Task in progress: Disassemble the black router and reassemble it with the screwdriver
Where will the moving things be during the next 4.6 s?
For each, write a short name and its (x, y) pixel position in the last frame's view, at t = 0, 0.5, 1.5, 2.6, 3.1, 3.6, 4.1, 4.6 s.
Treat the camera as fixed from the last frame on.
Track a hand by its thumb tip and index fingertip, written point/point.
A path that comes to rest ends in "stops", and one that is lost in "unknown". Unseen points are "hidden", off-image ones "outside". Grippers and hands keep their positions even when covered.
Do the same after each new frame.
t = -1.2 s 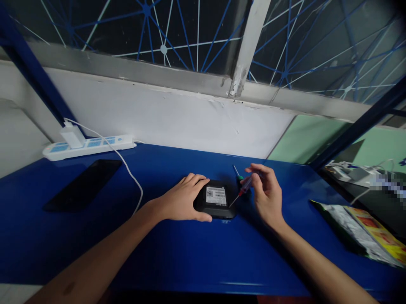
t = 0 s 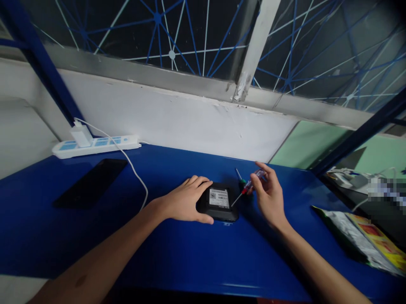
screwdriver with clear blue and red handle: (247, 187) (223, 185) stops
right hand: (252, 175)/(254, 163) (229, 175)/(235, 163) (232, 178)/(234, 168) stops

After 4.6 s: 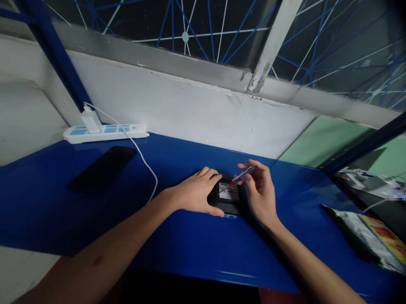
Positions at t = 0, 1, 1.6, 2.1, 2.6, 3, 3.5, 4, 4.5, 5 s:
black router cover with white label and metal plate: (227, 195) (230, 193) (229, 192) (229, 191) (224, 187) stops
screwdriver with clear blue and red handle: (235, 180) (267, 173) (270, 177) (275, 182) stops
screwdriver with green and black handle: hidden (252, 182) (251, 178) (270, 159) (272, 164) (265, 168) (266, 170) (275, 181) (278, 215) (270, 208)
left hand: (224, 218)/(225, 179) (224, 218)/(225, 176) (224, 216)/(227, 176) (222, 215)/(222, 171) (218, 209)/(218, 169) (217, 208)/(219, 168) (219, 209)/(220, 170) stops
right hand: (247, 173)/(248, 162) (264, 175)/(264, 169) (249, 183)/(255, 180) (270, 160)/(269, 154) (281, 153)/(282, 148) (269, 158)/(269, 152) (267, 162)/(271, 154) (276, 179)/(288, 169) (282, 219)/(280, 214) (276, 213)/(270, 208)

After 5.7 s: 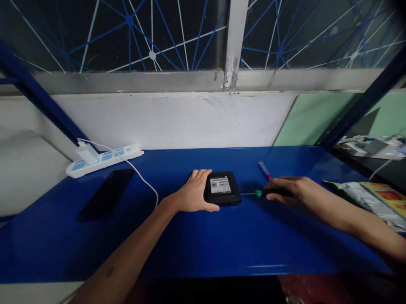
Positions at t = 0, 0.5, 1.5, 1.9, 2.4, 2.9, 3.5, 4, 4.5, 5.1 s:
black router cover with white label and metal plate: (221, 187) (222, 187) (221, 187) (222, 187) (222, 190) (222, 193) (222, 191) (227, 183) (235, 173) (233, 175)
black router body with green circuit board: hidden hidden hidden hidden hidden hidden hidden (213, 196) (210, 189) (177, 190)
screwdriver with green and black handle: (265, 193) (277, 199) (258, 179) hidden hidden hidden (242, 167) hidden hidden hidden
left hand: (218, 212)/(214, 172) (219, 214)/(214, 170) (221, 210)/(217, 170) (220, 210)/(217, 171) (221, 214)/(217, 170) (220, 217)/(218, 173) (219, 216)/(217, 172) (215, 211)/(207, 161) (199, 211)/(197, 166) (165, 208)/(172, 168)
right hand: (268, 196)/(263, 195) (278, 202)/(281, 199) (255, 176)/(261, 174) (224, 169)/(229, 171) (219, 163)/(229, 177) (222, 177)/(229, 177) (230, 213)/(222, 174) (236, 205)/(232, 164) (241, 191)/(240, 155) (240, 195)/(238, 156)

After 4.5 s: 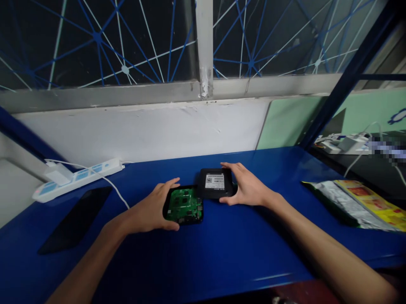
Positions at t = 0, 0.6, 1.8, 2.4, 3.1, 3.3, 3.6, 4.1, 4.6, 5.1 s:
black router cover with white label and metal plate: (215, 183) (213, 186) (209, 185) (209, 181) (209, 181) (209, 181) (208, 183) (207, 190) (191, 176) (209, 211)
black router body with green circuit board: (185, 205) (153, 209) (149, 210) stops
left hand: (178, 227)/(178, 178) (142, 228)/(151, 183) (213, 207)/(218, 166) (211, 203)/(201, 163) (206, 199)/(200, 166) (204, 198)/(200, 165) (203, 202)/(202, 164) (203, 213)/(207, 168) (190, 201)/(183, 155) (206, 242)/(206, 188)
right hand: (221, 202)/(220, 164) (220, 206)/(217, 165) (220, 216)/(223, 154) (216, 217)/(218, 159) (216, 205)/(219, 158) (216, 203)/(219, 157) (217, 205)/(216, 159) (218, 214)/(212, 163) (228, 171)/(227, 160) (223, 183)/(220, 174)

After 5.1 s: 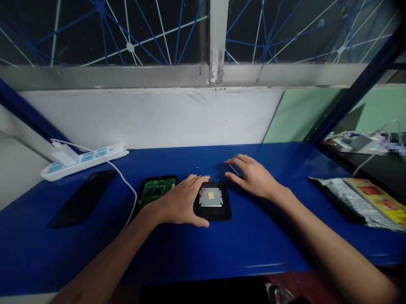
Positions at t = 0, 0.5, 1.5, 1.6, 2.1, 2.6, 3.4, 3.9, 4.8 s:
screwdriver with clear blue and red handle: (249, 160) (249, 158) (252, 151) (245, 154) (230, 166) (228, 167) (225, 168) (226, 169) (226, 171)
right hand: (227, 173)/(224, 164) (244, 159)/(244, 157) (251, 150)/(260, 128) (244, 156)/(254, 133) (227, 169)/(233, 149) (225, 170)/(230, 151) (222, 166)/(228, 154) (224, 167)/(228, 157) (222, 171)/(225, 157)

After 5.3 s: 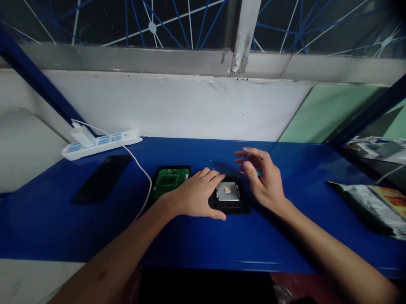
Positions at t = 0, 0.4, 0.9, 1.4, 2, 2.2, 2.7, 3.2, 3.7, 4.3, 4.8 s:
right hand: (245, 165)/(243, 151) (250, 161)/(246, 148) (242, 165)/(243, 149) (248, 164)/(243, 151) (247, 163)/(244, 149) (245, 163)/(245, 147) (249, 162)/(247, 148) (252, 161)/(248, 146) (244, 163)/(245, 148) (246, 164)/(245, 155) (251, 162)/(246, 150)

